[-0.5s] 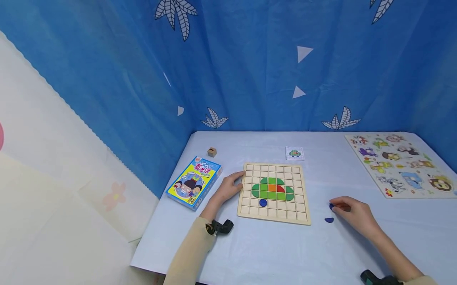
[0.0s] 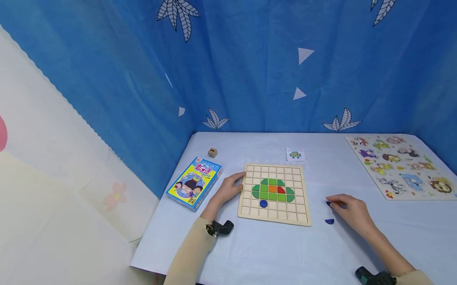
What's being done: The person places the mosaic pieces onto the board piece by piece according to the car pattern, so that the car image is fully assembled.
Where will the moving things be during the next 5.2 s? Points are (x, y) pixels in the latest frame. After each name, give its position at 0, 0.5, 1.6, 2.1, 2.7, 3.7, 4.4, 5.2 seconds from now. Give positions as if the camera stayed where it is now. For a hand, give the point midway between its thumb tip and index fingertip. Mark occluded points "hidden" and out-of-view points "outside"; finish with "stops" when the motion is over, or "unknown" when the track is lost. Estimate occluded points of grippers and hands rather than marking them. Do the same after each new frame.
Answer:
blue semicircle mosaic piece: (328, 203) (329, 203) (328, 202) (328, 197) (326, 198) (280, 202) stops
right hand: (332, 205) (331, 201) (332, 201) (330, 200) (329, 198) (280, 205) (280, 205) (324, 218)

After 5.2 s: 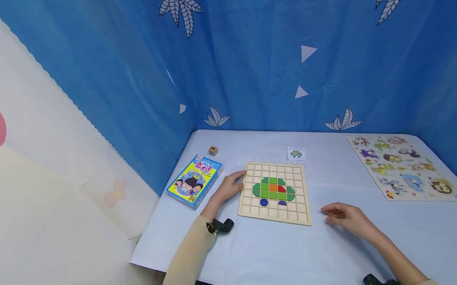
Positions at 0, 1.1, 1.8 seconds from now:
blue semicircle mosaic piece: hidden (299, 204) (281, 205)
right hand: (324, 218) (300, 206) (281, 209)

